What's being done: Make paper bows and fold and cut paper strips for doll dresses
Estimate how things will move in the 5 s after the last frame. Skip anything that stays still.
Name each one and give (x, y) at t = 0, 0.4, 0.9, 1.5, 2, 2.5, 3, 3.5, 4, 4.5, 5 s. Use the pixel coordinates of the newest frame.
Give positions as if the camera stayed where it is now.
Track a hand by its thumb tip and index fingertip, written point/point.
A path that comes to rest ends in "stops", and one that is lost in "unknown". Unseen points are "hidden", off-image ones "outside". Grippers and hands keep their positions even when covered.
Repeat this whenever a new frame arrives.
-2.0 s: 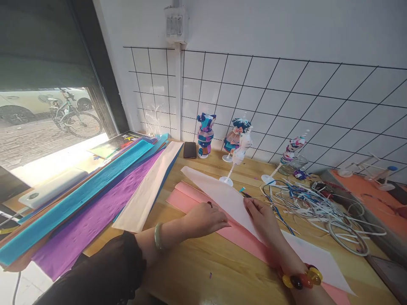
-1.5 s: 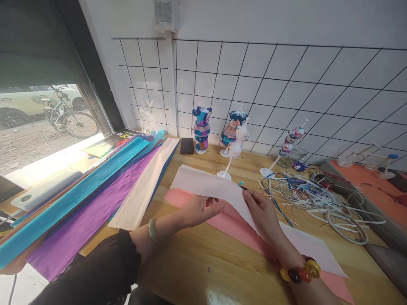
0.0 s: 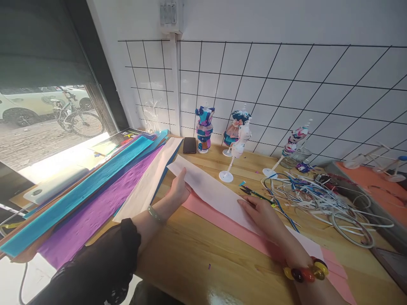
pale pink paper strip: (229, 203) (227, 203) (221, 198) (222, 198) (217, 196) (216, 195) (218, 197) (215, 198) stops
left hand: (187, 169)/(191, 167) (194, 171)/(198, 170) (195, 174)/(196, 172) (191, 172)/(195, 171) (198, 176)/(198, 171) unknown
right hand: (240, 201)/(239, 208) (239, 200)/(239, 209) (240, 200)/(240, 209) (242, 203)/(246, 212) (239, 201)/(244, 212) (239, 199)/(240, 210) (238, 199)/(237, 207) (232, 201)/(234, 211) (239, 196)/(230, 205) (239, 198)/(231, 205) (237, 201)/(227, 203)

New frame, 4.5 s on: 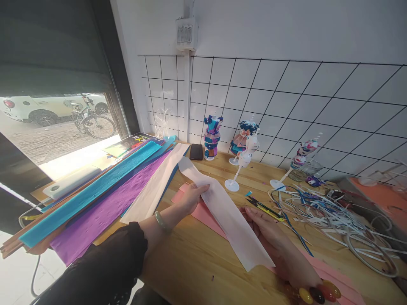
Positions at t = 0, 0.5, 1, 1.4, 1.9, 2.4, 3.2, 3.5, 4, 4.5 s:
pale pink paper strip: (219, 203) (220, 205) (221, 208) (225, 217) (225, 221) (226, 227) (227, 231) stops
left hand: (210, 186)/(212, 184) (212, 187)/(214, 186) (214, 191)/(217, 190) (220, 201)/(223, 197) (219, 199)/(222, 194) (221, 205)/(224, 201) (224, 217)/(230, 211) (224, 218)/(230, 213) (225, 220)/(232, 215) (226, 222)/(234, 214)
right hand: (246, 208)/(237, 215) (244, 211)/(234, 212) (243, 211)/(233, 210) (243, 213)/(238, 213) (238, 216)/(238, 220) (237, 216)/(233, 210) (237, 215)/(233, 209) (236, 216)/(231, 209) (237, 214)/(233, 207) (234, 217)/(229, 209)

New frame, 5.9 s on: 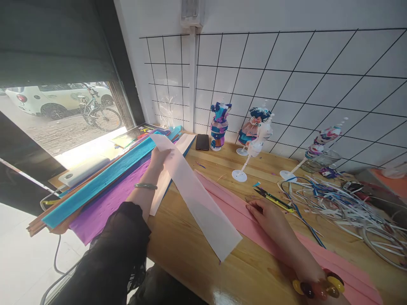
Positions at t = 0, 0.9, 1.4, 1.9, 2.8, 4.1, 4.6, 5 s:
pale pink paper strip: (190, 188) (187, 201) stops
salmon pink paper strip: (251, 222) (253, 206) (256, 211) (255, 215) (249, 217) (253, 226) stops
left hand: (172, 152)/(169, 146) (208, 167)/(204, 155) (206, 173)/(205, 164) (206, 175)/(203, 175) (198, 175)/(199, 160) (206, 199)/(209, 195) (211, 188)/(207, 192) (211, 190)/(203, 193)
right hand: (250, 205)/(248, 210) (263, 196)/(260, 194) (263, 196)/(260, 196) (261, 201)/(258, 205) (256, 200)/(253, 203) (248, 217)/(247, 225) (245, 212)/(240, 209) (247, 208)/(247, 215)

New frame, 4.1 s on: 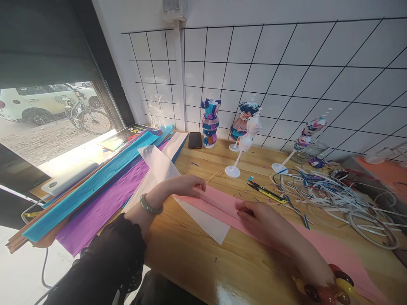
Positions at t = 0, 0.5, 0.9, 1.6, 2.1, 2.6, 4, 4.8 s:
salmon pink paper strip: (245, 221) (245, 219) (245, 220) (246, 217) (245, 220) (244, 220) (248, 202) (247, 203)
left hand: (200, 197)/(203, 193) (204, 186)/(201, 191) (204, 188)/(197, 191) (196, 205)/(194, 203) (201, 184)/(201, 177) (201, 187)/(196, 185) (199, 166)/(197, 168) (199, 166)/(197, 169)
right hand: (242, 212)/(241, 220) (239, 207)/(234, 205) (241, 204)/(241, 211) (234, 227)/(244, 238) (238, 221)/(241, 229) (250, 209)/(249, 213) (256, 190)/(251, 188) (256, 192)/(251, 189)

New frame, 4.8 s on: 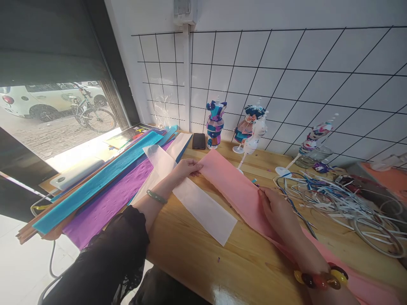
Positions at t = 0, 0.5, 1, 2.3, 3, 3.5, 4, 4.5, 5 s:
salmon pink paper strip: (251, 205) (249, 209) (249, 204) (248, 206) (248, 204) (248, 203) (248, 199) (255, 213) (255, 213)
purple paper strip: (118, 196) (118, 196) (118, 196) (118, 196) (118, 196) (118, 196) (118, 196) (118, 196) (100, 201)
left hand: (204, 167)/(202, 169) (202, 167)/(201, 170) (198, 164)/(195, 167) (192, 168)/(193, 161) (194, 168)/(194, 167) (193, 170)/(189, 173) (194, 167)/(194, 166) (150, 163)/(145, 159) (151, 164)/(142, 162)
right hand: (260, 194)/(255, 191) (256, 196)/(253, 192) (236, 216)/(235, 211) (257, 204)/(254, 203) (259, 201)/(258, 205) (260, 200)/(258, 200) (242, 205)/(238, 201) (238, 207)/(235, 203) (238, 207)/(235, 204)

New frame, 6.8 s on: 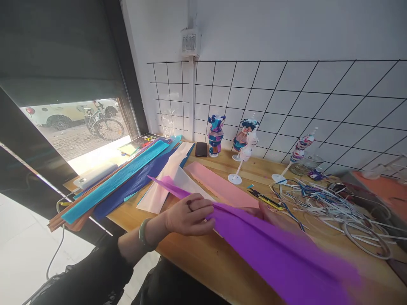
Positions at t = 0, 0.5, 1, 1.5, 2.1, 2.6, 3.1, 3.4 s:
salmon pink paper strip: (231, 193) (231, 193) (231, 193) (242, 197) (237, 195) (235, 194) (244, 202) (244, 202)
purple paper strip: (242, 233) (230, 254) (223, 241) stops
left hand: (210, 221)/(212, 223) (220, 262)/(217, 252) (222, 196)/(220, 184) (200, 176)/(196, 169) (208, 184)/(209, 184) (211, 190)/(210, 184) (217, 198)/(216, 193) (218, 216)/(216, 210)
right hand: (258, 204)/(255, 209) (267, 263)/(252, 247) (269, 258)/(261, 255) (269, 234)/(261, 232) (289, 245)/(270, 229) (289, 247)/(280, 239) (270, 261)/(265, 246) (264, 257)/(260, 247)

